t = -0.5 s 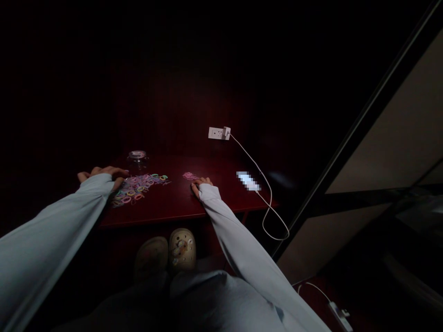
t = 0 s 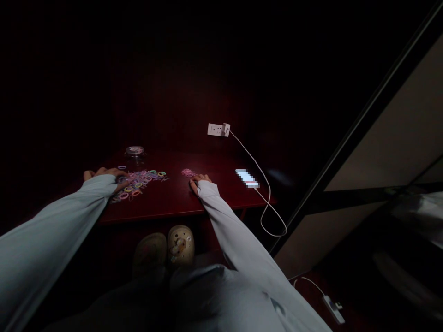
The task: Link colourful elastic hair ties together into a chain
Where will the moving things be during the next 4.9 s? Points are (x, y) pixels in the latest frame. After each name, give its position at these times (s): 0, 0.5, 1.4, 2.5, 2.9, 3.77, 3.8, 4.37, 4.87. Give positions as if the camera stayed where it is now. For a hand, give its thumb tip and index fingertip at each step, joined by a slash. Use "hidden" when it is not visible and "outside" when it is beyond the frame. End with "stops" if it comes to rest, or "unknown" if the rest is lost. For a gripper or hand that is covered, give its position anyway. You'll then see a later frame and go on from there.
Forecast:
small pinch of pink hair ties: hidden hidden hidden hidden hidden (123, 173) (123, 174) (181, 185) (180, 187)
left hand: (133, 180)/(126, 177) (125, 167)/(121, 169) (126, 174)/(125, 174) (125, 178)/(125, 175) (122, 179)/(123, 178) (119, 172)/(117, 175) (118, 172)/(116, 174) (186, 181)/(180, 186) (184, 184)/(180, 186)
right hand: (191, 180)/(191, 181) (190, 180)/(190, 180) (190, 179)/(190, 181) (190, 179)/(189, 180) (190, 179)/(189, 180) (191, 178)/(189, 179) (191, 178)/(189, 178) (184, 177)/(182, 181) (181, 174)/(179, 186)

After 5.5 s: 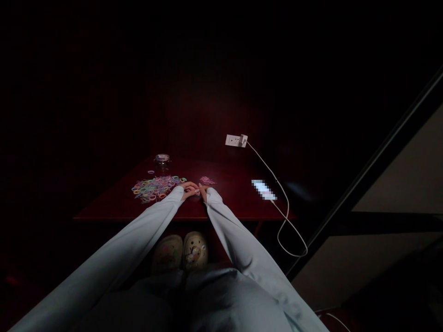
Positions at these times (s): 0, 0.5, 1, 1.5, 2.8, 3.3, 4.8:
left hand: (200, 190)/(196, 189) (201, 189)/(194, 189) (200, 187)/(194, 197) (200, 186)/(193, 194) (197, 187)/(189, 196) (199, 186)/(190, 196) (197, 185)/(190, 191)

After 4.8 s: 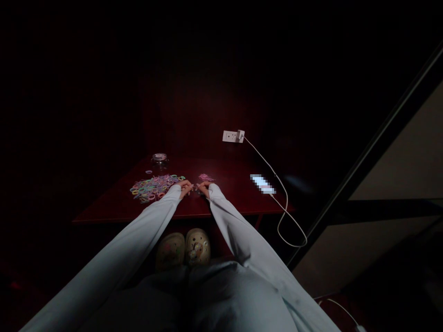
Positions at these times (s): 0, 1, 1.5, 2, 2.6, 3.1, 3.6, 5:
small pinch of pink hair ties: (195, 189) (208, 180) hidden hidden hidden hidden hidden hidden
left hand: (196, 183)/(189, 189) (195, 190)/(193, 194) (194, 191)/(192, 194) (182, 186)/(184, 184) (184, 192)/(187, 186) (186, 221)/(194, 196) (181, 216)/(194, 196) (178, 218)/(195, 200)

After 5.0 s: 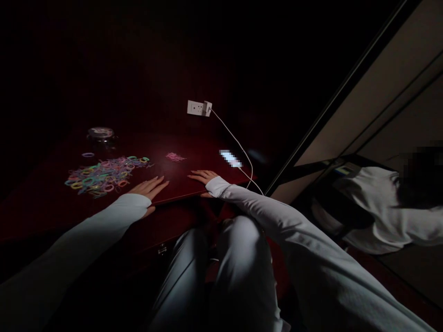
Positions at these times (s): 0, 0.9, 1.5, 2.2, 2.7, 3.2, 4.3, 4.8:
left hand: (150, 204)/(166, 182) (155, 202)/(169, 193) (127, 188)/(129, 174) (130, 182)/(109, 165) (113, 162)/(108, 154) (123, 162)/(129, 154) (137, 165)/(139, 164) (135, 158)/(135, 161)
right hand: (199, 195)/(188, 175) (192, 197)/(187, 179) (188, 187)/(185, 175) (176, 181)/(179, 174) (143, 166)/(141, 164) (134, 155)/(135, 159) (144, 168)/(142, 165) (139, 164)/(147, 168)

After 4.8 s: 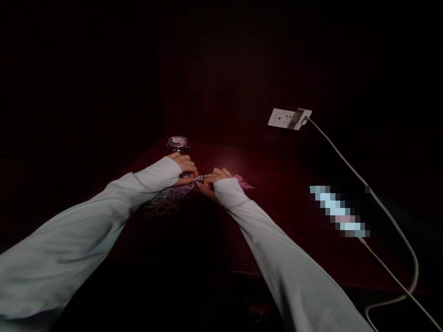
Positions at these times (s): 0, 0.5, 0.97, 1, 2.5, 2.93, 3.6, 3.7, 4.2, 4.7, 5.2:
left hand: (196, 177)/(195, 180) (196, 175)/(195, 176) (194, 178)/(202, 179) (195, 179)/(202, 179) (201, 186)/(205, 182) (202, 185)/(201, 184) (206, 175)/(202, 175) (205, 174)/(201, 174) (206, 176)/(203, 176) stops
right hand: (198, 184)/(205, 191) (200, 183)/(200, 181) (211, 181)/(205, 177) (211, 180)/(205, 177) (204, 180)/(204, 179) (206, 182)/(208, 181) (203, 180)/(203, 178) (200, 184)/(201, 179) (200, 182)/(203, 182) (199, 185)/(203, 183) (203, 181)/(204, 182)

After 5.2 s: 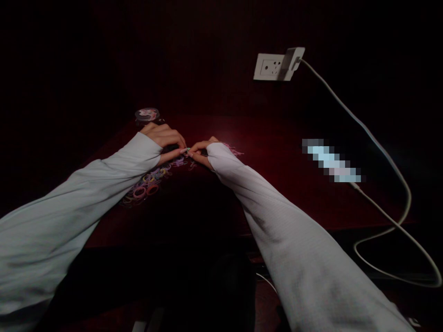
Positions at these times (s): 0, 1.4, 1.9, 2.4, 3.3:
pile of colourful hair ties: (152, 178) (152, 178) (152, 178) (160, 163) (166, 161)
left hand: (185, 150)/(183, 152) (125, 117)/(126, 123) (128, 182)/(117, 160) (156, 170)/(146, 148) unknown
right hand: (184, 155)/(186, 156) (226, 128)/(229, 141) (203, 152)/(205, 131) (205, 156)/(208, 135) (207, 151)/(202, 141)

